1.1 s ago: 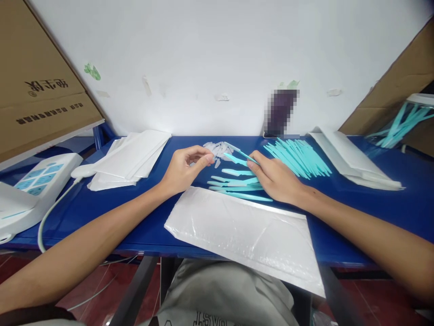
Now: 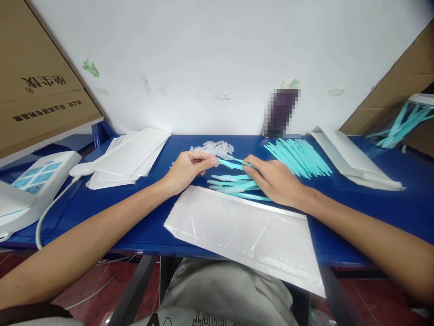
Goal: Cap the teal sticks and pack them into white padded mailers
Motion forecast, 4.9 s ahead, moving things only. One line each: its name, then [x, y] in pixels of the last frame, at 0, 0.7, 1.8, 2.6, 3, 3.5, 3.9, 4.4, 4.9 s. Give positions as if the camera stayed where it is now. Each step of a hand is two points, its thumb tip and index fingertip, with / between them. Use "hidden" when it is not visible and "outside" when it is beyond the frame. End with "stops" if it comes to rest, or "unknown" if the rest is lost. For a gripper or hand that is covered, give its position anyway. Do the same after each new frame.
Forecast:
teal stick: hidden hidden [252, 167] [243, 158] [241, 156] [239, 157] hidden hidden hidden
left hand: [219, 163]/[219, 164] [214, 163]/[216, 140] [212, 169]/[218, 168] [208, 163]/[212, 161] [213, 158]/[215, 159] [217, 160]/[221, 161] [229, 204]/[241, 159] [228, 232]/[246, 170] [234, 214]/[238, 167]
right hand: [244, 168]/[246, 172] [248, 167]/[251, 174] [269, 168]/[267, 170] [256, 161]/[250, 160] [256, 159]/[250, 157] [253, 162]/[247, 159] [244, 177]/[245, 175] [243, 211]/[230, 172] [255, 186]/[239, 179]

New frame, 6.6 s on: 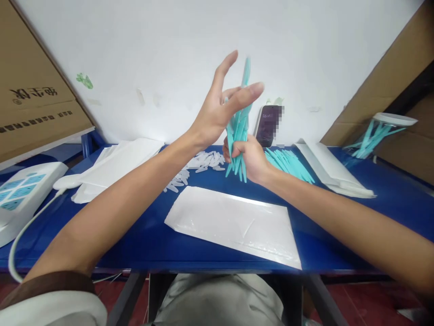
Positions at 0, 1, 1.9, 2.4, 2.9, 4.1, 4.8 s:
white padded mailer: [234, 224] [234, 224] [234, 224] [234, 224] [234, 224] [241, 226] [186, 155]
bunch of teal sticks: [238, 131] [243, 146] [246, 152] [245, 165] [242, 171] hidden [244, 135]
left hand: [250, 85]/[241, 52] [262, 101]/[269, 116] [261, 113]/[279, 112] [274, 133]/[276, 145] [270, 140]/[281, 142] [198, 250]/[225, 207] [188, 147]/[201, 148]
right hand: [234, 155]/[236, 148] [224, 153]/[236, 153] [227, 154]/[236, 155] [227, 159]/[238, 159] [226, 162]/[234, 165] unknown

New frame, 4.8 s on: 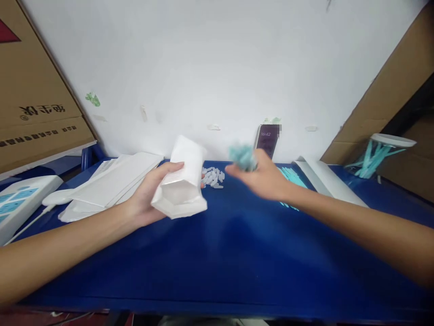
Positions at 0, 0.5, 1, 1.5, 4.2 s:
white padded mailer: [183, 174] [157, 162] [162, 199] [155, 202] [339, 182]
bunch of teal sticks: [242, 157] [219, 180] [216, 172] [198, 172] hidden
left hand: [186, 166]/[199, 167] [189, 169]/[197, 165] [185, 187]/[201, 182] [164, 192]/[180, 180] [202, 289]/[234, 269]
right hand: [230, 171]/[247, 175] [234, 182]/[230, 185] [229, 171]/[222, 170] [204, 179]/[200, 158] [346, 177]/[327, 165]

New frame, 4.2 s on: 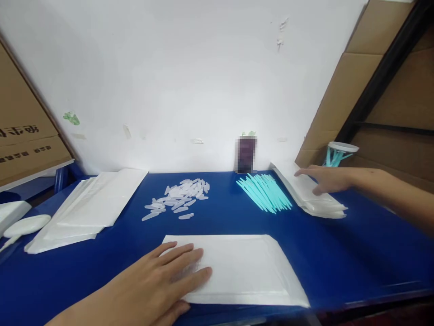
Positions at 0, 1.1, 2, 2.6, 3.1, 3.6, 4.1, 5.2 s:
white padded mailer: [234, 270] [235, 255] [268, 211] [257, 270] [249, 277] [241, 272] stops
bunch of teal sticks: hidden hidden hidden hidden [245, 185] [224, 198] [218, 214] [222, 217]
left hand: [187, 305]/[217, 279] [182, 289]/[208, 239] [190, 271]/[201, 256] [197, 272]/[212, 244] [186, 275]/[208, 258] [192, 214]/[175, 227] [196, 208]/[202, 199] [207, 247]/[218, 222]
right hand: [312, 181]/[297, 171] [237, 230]/[231, 224] [236, 184]/[243, 195] [249, 173]/[252, 175] [244, 192]/[248, 196] [230, 203]/[223, 197] [223, 218]/[212, 213] [225, 215]/[215, 202]

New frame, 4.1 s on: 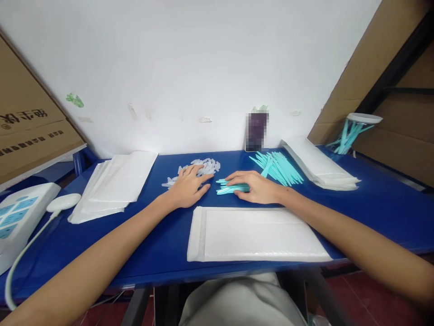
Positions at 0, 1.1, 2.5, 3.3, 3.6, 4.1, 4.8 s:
bunch of teal sticks: [232, 187] [236, 191] [238, 192] [239, 193] [238, 193] [240, 194] [242, 193]
left hand: [209, 184]/[213, 176] [224, 215]/[232, 195] [223, 213]/[228, 188] [223, 210]/[226, 186] stops
right hand: [236, 192]/[224, 188] [238, 189]/[227, 178] [237, 180]/[227, 175] [232, 181]/[227, 174] [234, 179]/[227, 174] [238, 177]/[229, 175] [259, 167]/[264, 169]

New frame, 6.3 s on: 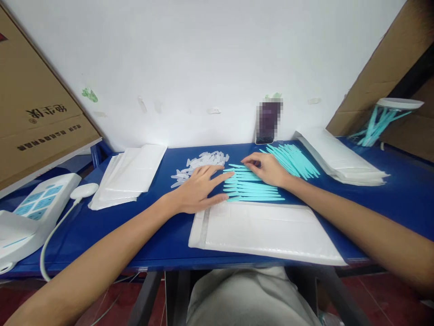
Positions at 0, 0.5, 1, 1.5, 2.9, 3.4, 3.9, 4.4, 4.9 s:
bunch of teal sticks: [251, 186] [251, 186] [251, 186] [251, 186] [243, 184] [244, 183] [242, 181] [242, 177] [242, 177]
small clear cap: hidden hidden [211, 183] [213, 183] [217, 185] [217, 183] [218, 184] [217, 174] [214, 166]
left hand: [228, 197]/[235, 175] [206, 180]/[195, 183] [209, 183]/[209, 184] [211, 183]/[207, 185] [215, 185]/[213, 186] [217, 184]/[211, 189] [216, 186]/[213, 188] [214, 175]/[214, 175] [217, 169]/[215, 165]
right hand: [248, 164]/[241, 165] [249, 165]/[246, 167] [249, 166]/[248, 168] [247, 164]/[248, 166] [252, 202]/[251, 189] [251, 202]/[258, 197] [249, 193]/[265, 192] [248, 169]/[249, 172] [246, 171]/[250, 171]

